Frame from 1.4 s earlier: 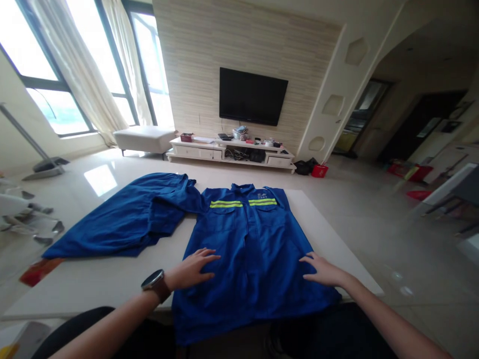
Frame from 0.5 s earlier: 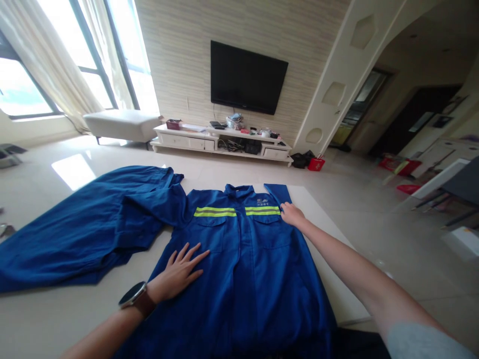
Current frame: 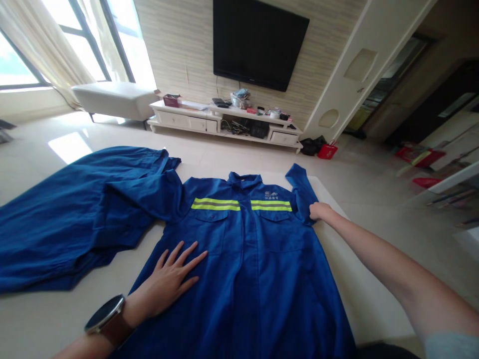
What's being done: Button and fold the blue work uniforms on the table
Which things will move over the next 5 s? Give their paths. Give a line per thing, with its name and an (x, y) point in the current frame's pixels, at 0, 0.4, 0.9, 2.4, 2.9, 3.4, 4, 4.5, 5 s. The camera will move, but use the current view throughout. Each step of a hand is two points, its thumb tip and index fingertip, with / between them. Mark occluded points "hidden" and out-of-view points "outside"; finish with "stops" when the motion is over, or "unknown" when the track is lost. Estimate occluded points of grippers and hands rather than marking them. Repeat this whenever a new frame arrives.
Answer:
blue work jacket with yellow reflective stripes: (242, 251) (242, 252) (245, 255) (246, 228) stops
right hand: (309, 218)/(311, 214) (326, 220)/(325, 211) (319, 229)/(315, 221) (262, 316)/(264, 307) (249, 311)/(249, 307) (250, 312)/(238, 310) (239, 313)/(238, 305) (242, 317)/(237, 306) (245, 310)/(242, 305)

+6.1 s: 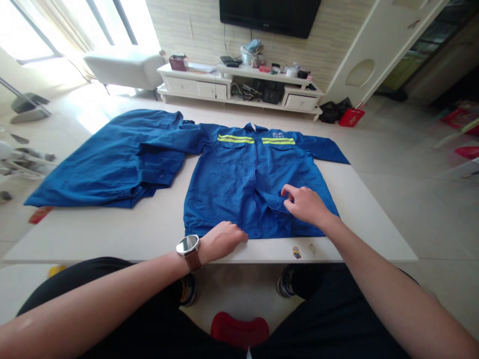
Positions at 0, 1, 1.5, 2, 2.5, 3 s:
blue work jacket with yellow reflective stripes: (255, 176) (256, 175) (256, 175) (256, 177) (253, 188) (252, 205)
left hand: (242, 238)/(243, 246) (238, 240)/(247, 246) (237, 241)/(246, 249) (234, 220)/(237, 208) (223, 241)/(220, 232) (223, 234)/(235, 219)
right hand: (289, 201)/(283, 197) (342, 181)/(335, 182) (282, 217)/(276, 220) (275, 223)/(273, 221) (282, 250)/(271, 246) (273, 236)/(265, 227)

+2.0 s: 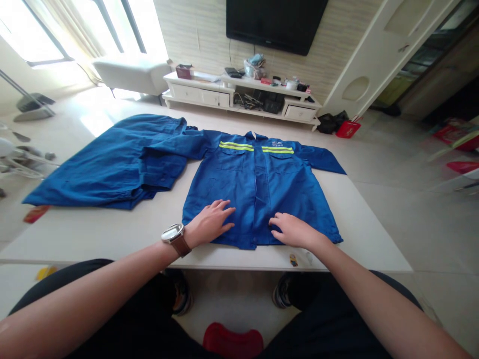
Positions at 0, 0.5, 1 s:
blue work jacket with yellow reflective stripes: (256, 183) (253, 194) (251, 211)
left hand: (233, 225)/(236, 213) (220, 247)/(218, 237) (221, 239)/(234, 225)
right hand: (273, 230)/(271, 228) (280, 258)/(269, 253) (270, 242)/(263, 234)

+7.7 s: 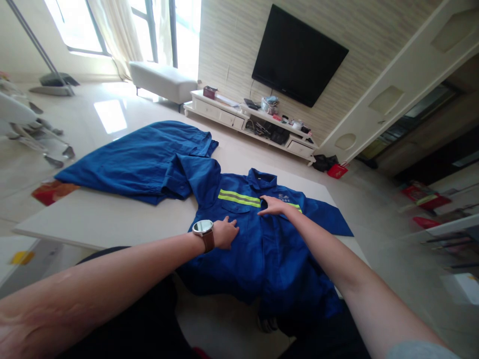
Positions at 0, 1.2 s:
left hand: (227, 251)/(241, 231) (231, 250)/(245, 217)
right hand: (260, 215)/(259, 198) (294, 274)/(291, 244)

